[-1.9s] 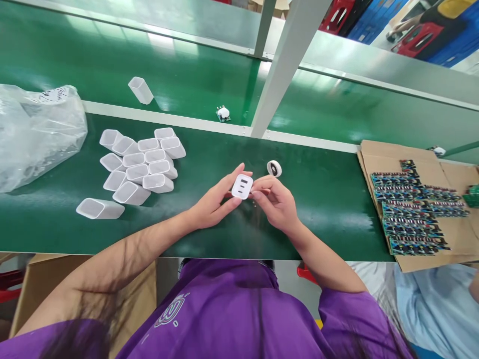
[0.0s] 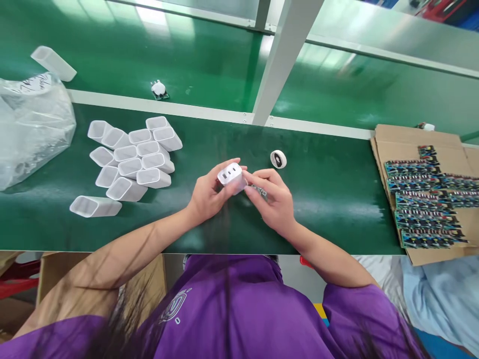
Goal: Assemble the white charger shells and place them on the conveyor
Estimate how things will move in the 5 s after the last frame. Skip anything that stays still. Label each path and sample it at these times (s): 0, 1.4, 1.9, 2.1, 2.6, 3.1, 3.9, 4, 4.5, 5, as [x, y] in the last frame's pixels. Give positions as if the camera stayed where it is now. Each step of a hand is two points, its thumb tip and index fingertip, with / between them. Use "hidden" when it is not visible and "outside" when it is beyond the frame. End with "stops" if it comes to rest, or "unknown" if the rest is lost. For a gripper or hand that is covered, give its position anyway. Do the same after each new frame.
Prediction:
white charger shell: [232, 177] [232, 191] [221, 184] [210, 176] [208, 81] [141, 66] stops
white charger shell: [168, 138] [168, 138] [168, 138] [168, 138] [168, 138] [172, 133] [228, 165] [229, 166] [231, 171] [236, 172]
left hand: [240, 182]/[238, 162] [241, 186]/[237, 176] [241, 186]/[234, 165] [230, 166]/[225, 151] [225, 152]/[229, 152] [226, 158]/[228, 159] [233, 173]/[230, 156] [236, 176]/[231, 156] [240, 184]/[231, 154] [223, 158]/[236, 168]
right hand: [247, 188]/[239, 175] [242, 191]/[237, 183] [231, 194]/[243, 171] [239, 184]/[243, 166] [227, 86]/[221, 76] [180, 137]/[183, 141] [273, 193]/[268, 192] [270, 193]/[267, 194] [263, 185]/[260, 187] [249, 183]/[247, 185]

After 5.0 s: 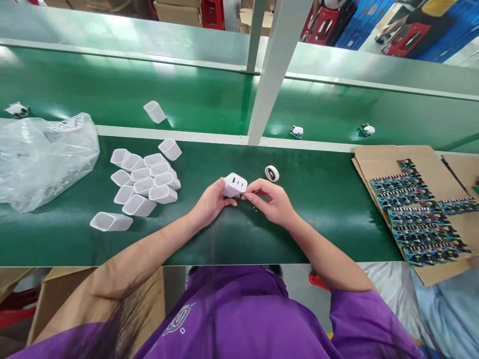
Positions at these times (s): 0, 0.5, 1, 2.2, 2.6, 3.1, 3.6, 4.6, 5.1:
white charger shell: [235, 185] [236, 186] [242, 191] [234, 188] [233, 199] [232, 200] [233, 197] [226, 194] [206, 138]
left hand: [224, 175]/[235, 183] [240, 194]/[237, 190] [244, 201]/[238, 190] [235, 195]/[236, 179] [237, 194]/[236, 191] [238, 198]/[236, 194] [237, 199]/[234, 190] [236, 185]/[233, 182] [225, 172]/[234, 175]
right hand: [246, 195]/[245, 197] [244, 200]/[243, 204] [254, 188]/[250, 191] [245, 196]/[236, 187] [239, 199]/[236, 193] [238, 202]/[236, 197] [242, 202]/[237, 192] [234, 202]/[239, 183] [218, 146]/[220, 127]

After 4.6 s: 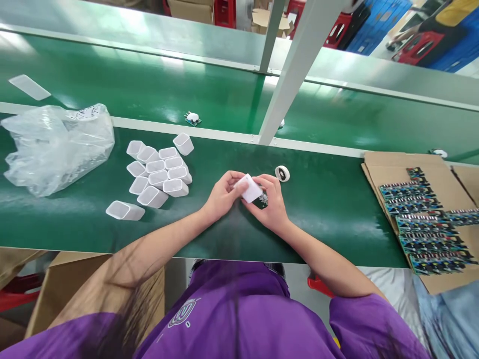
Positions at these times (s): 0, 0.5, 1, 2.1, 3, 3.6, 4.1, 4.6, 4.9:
white charger shell: [249, 188] [242, 136] [51, 88] stops
white charger shell: [183, 144] [183, 144] [183, 144] [239, 172] [253, 187] [253, 190] [248, 183] [245, 192] [245, 193]
left hand: [250, 182]/[245, 180] [236, 169]/[245, 173] [238, 167]/[244, 174] [239, 168]/[238, 171] [255, 191]/[245, 187] [257, 199]/[245, 191] [250, 189]/[242, 182] [249, 188]/[247, 182] [247, 191]/[247, 186]
right hand: [245, 199]/[252, 180] [231, 143]/[234, 124] [199, 135]/[186, 128] [272, 196]/[268, 200] [263, 181]/[259, 184] [263, 186]/[255, 188] [259, 191]/[250, 182] [251, 193]/[248, 187] [250, 194]/[248, 190]

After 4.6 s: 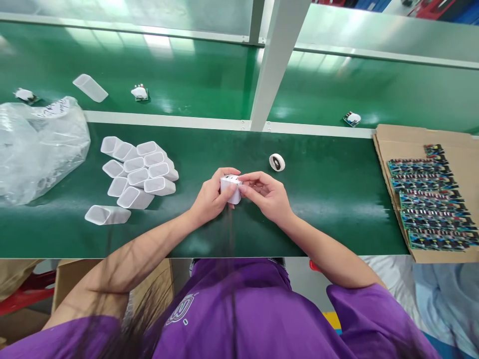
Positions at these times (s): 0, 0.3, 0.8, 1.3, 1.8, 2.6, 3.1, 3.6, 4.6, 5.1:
white charger shell: [231, 188] [230, 190] [232, 188] [240, 181] [232, 159] [202, 96] [130, 90] stops
white charger shell: [155, 159] [155, 159] [155, 159] [155, 159] [155, 159] [155, 159] [165, 151] [225, 164] [235, 179] [237, 185]
left hand: [238, 182]/[238, 175] [237, 186]/[238, 179] [238, 185]/[236, 177] [234, 169]/[239, 173] [231, 168]/[243, 175] [241, 166]/[246, 179] [243, 176]/[245, 180] [229, 165]/[229, 155] [237, 179]/[242, 170] [241, 186]/[247, 177]
right hand: [239, 188]/[237, 181] [238, 190]/[237, 184] [241, 188]/[239, 183] [236, 194]/[241, 171] [237, 169]/[244, 141] [209, 102]/[209, 82] [175, 157]/[178, 157] [256, 176]/[250, 170] [269, 189]/[268, 194] [250, 175]/[250, 178]

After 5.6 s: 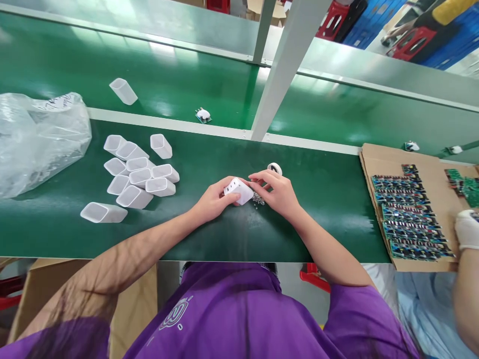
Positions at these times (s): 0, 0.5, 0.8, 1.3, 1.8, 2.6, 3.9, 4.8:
left hand: [242, 193]/[248, 185] [244, 199]/[246, 187] [249, 201]/[244, 187] [249, 203]/[241, 188] [243, 195]/[239, 183] [238, 193]/[236, 192] [243, 196]/[240, 181] [234, 169]/[243, 188]
right hand: [252, 182]/[249, 183] [251, 188]/[246, 192] [253, 191]/[246, 193] [252, 193]/[244, 193] [250, 195]/[240, 188] [240, 195]/[237, 189] [239, 200]/[241, 183] [237, 198]/[238, 178]

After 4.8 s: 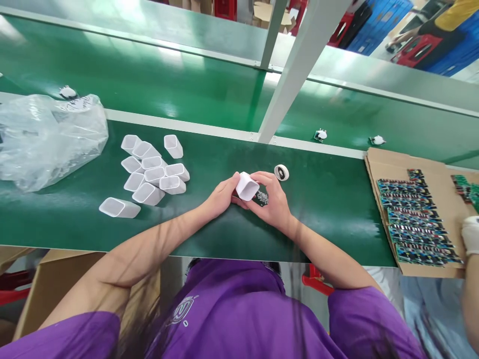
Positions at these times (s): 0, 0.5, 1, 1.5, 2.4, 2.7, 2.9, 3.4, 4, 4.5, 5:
white charger shell: [247, 186] [224, 107] [187, 94] stops
white charger shell: [173, 146] [173, 146] [173, 146] [232, 156] [235, 172] [239, 175] [244, 180] [246, 191] [255, 195] [254, 194] [250, 191]
left hand: [243, 169]/[251, 188] [226, 153]/[242, 170] [224, 153]/[239, 171] [226, 156]/[240, 161] [240, 167]/[237, 167] [245, 174]/[240, 166] [252, 188]/[245, 170] [252, 186]/[252, 178] [258, 207]/[259, 182] [257, 208]/[258, 183] [256, 203]/[255, 179]
right hand: [245, 197]/[248, 178] [227, 117]/[230, 106] [179, 148]/[157, 145] [232, 161]/[232, 153] [269, 194]/[269, 200] [268, 193]/[267, 197] [267, 192]/[265, 195] [258, 195]/[256, 196] [269, 189]/[263, 190] [269, 190]/[262, 193] [263, 195]/[255, 191]

